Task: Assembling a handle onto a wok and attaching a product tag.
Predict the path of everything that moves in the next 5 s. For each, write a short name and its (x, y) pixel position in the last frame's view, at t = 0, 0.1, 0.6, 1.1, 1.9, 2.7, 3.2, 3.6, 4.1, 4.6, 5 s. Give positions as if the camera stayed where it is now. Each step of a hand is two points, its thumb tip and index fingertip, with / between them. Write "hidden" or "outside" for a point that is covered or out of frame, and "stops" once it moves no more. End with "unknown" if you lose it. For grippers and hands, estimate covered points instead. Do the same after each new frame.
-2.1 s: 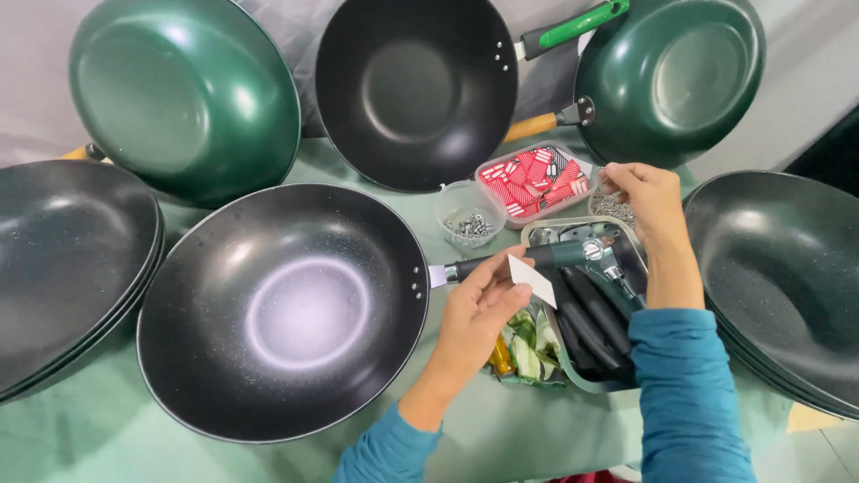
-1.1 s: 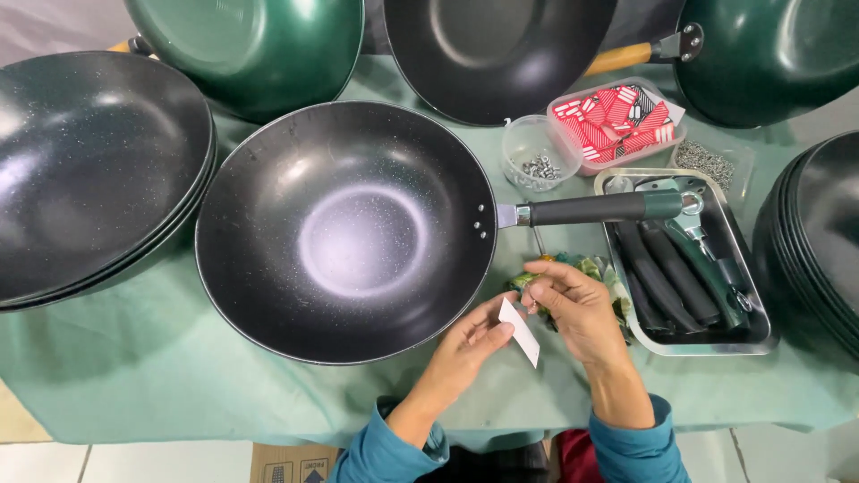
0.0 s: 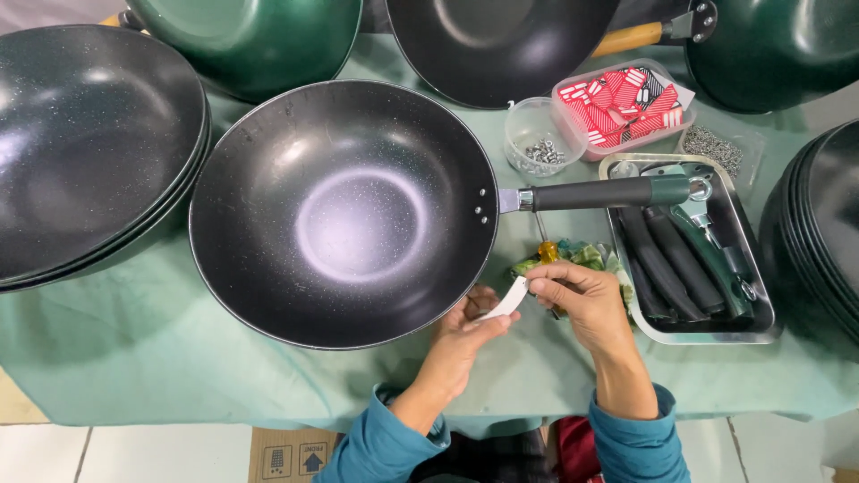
left hand: (505, 319)/(493, 296) (514, 326)/(511, 303) (502, 319)/(504, 280) stops
right hand: (533, 286)/(530, 276) (531, 287)/(526, 280) (533, 285)/(524, 270) (519, 284)/(514, 279) (521, 287)/(526, 286) (516, 288)/(518, 285) (531, 283)/(529, 279) (529, 290)/(528, 285) (522, 288)/(516, 277) stops

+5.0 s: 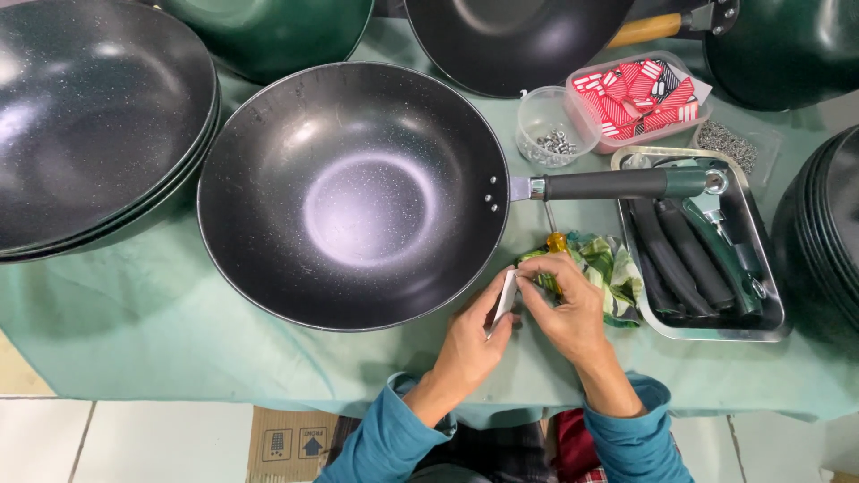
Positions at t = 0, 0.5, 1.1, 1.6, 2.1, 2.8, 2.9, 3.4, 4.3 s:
red and white striped product tag: (503, 299) (504, 300) (512, 324) (522, 331) (521, 332) (526, 353) (525, 345) (544, 283) (656, 240)
small metal tag chain: hidden (517, 274) (515, 286) (512, 289) (515, 291) hidden hidden hidden (684, 201)
left hand: (507, 318)/(509, 270) (508, 317)/(510, 270) (507, 297)/(510, 283) (508, 299)/(512, 291) (509, 301)/(511, 290) (507, 311)/(507, 306) (516, 307)/(522, 300) (540, 263)/(546, 262) (650, 198)/(662, 172)
right hand: (523, 279)/(522, 269) (524, 278)/(526, 267) (515, 293)/(522, 273) (513, 299)/(519, 287) (517, 302)/(522, 282) (518, 310)/(511, 303) (528, 309)/(516, 282) (562, 283)/(561, 278) (700, 223)/(699, 208)

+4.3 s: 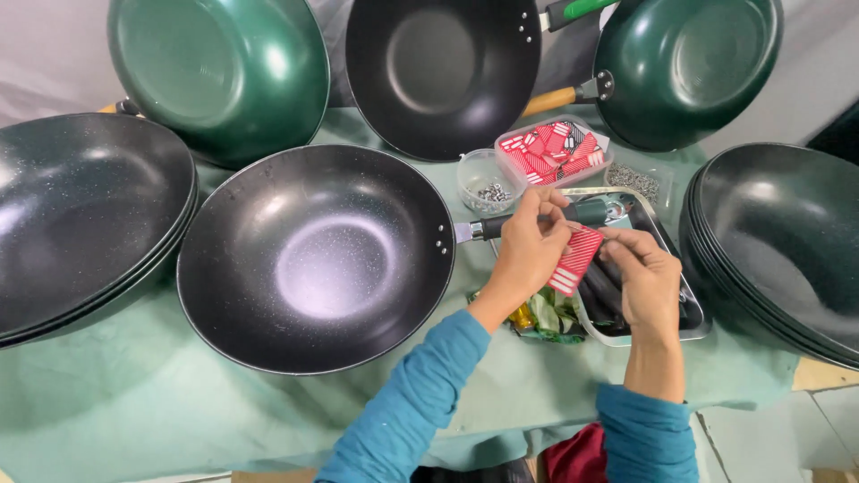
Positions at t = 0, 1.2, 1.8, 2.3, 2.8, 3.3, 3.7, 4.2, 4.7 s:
red and white striped product tag: (574, 260) (600, 245) (597, 246) (597, 250) hidden hidden hidden hidden hidden
small metal tag chain: (588, 227) (604, 222) (600, 224) (595, 224) (606, 219) stops
left hand: (559, 226)/(563, 205) (588, 230)/(602, 214) (582, 230)/(598, 217) (579, 230)/(594, 224) (600, 225)/(610, 208) (599, 220)/(621, 193) (598, 221)/(620, 176) (600, 224)/(607, 170) (601, 226)/(603, 169)
right hand: (607, 243)/(603, 231) (621, 224)/(618, 195) (609, 222)/(629, 198) (607, 222)/(625, 203) (609, 230)/(611, 217) (609, 231)/(613, 215) (611, 224)/(618, 214) (606, 227)/(616, 218) (609, 228)/(614, 224)

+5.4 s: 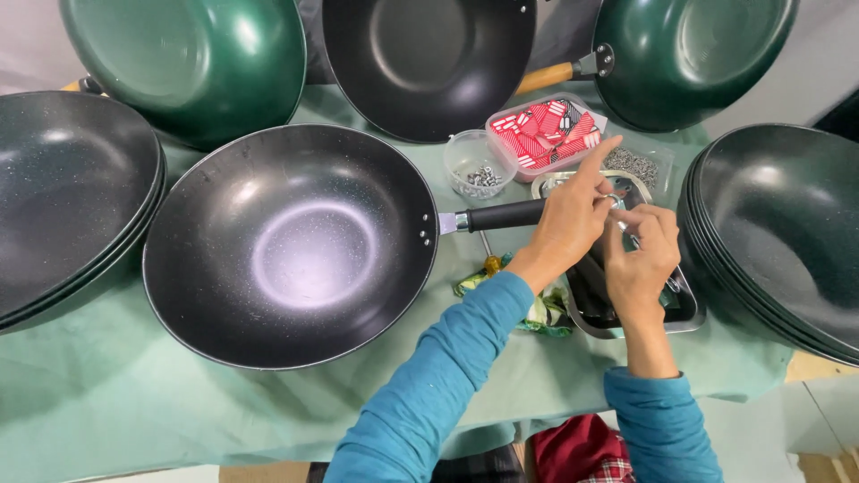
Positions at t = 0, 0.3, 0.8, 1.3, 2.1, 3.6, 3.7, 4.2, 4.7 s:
green patterned cloth: (544, 307) (544, 307) (544, 307) (544, 307) (544, 307) (544, 307) (544, 307) (544, 307) (517, 273)
left hand: (609, 202)/(616, 137) (605, 205)/(609, 134) (600, 209)/(623, 136) (598, 210)/(603, 204) (595, 201)/(590, 199) (591, 191)/(593, 201) (591, 196)/(588, 202) (509, 219)/(514, 209) (512, 313)/(509, 274)
right hand: (614, 212)/(615, 213) (618, 208)/(623, 204) (606, 209)/(609, 206) (610, 209)/(610, 210) (608, 199)/(618, 202) (615, 195)/(610, 203) (612, 197)/(608, 204) (539, 255)/(540, 244) (532, 295)/(524, 282)

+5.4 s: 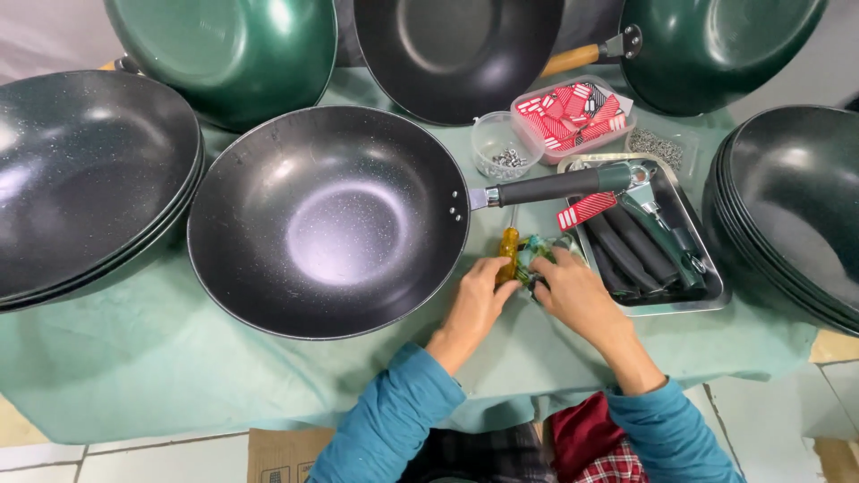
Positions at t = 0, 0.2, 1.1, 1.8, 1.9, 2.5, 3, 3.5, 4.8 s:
green patterned cloth: (541, 260) (545, 270) (558, 183) (579, 210) (564, 212) (588, 212) (591, 216) (577, 223) (573, 224)
yellow-handled screwdriver: (507, 250) (508, 251) (566, 265) stops
left hand: (516, 284)/(508, 258) (517, 280)/(510, 261) (504, 216)/(490, 202) (508, 231)/(499, 214) (512, 230)/(501, 217) (514, 236)/(506, 218) (511, 225)/(499, 222) (512, 223)/(504, 223) (507, 220)/(498, 209)
right hand: (538, 285)/(534, 268) (548, 290)/(546, 283) (565, 156)/(563, 136) (545, 167)/(565, 179) (522, 172)/(543, 183) (544, 169)/(562, 185) (564, 173)/(583, 182) (543, 187)/(557, 196) (544, 185)/(563, 189)

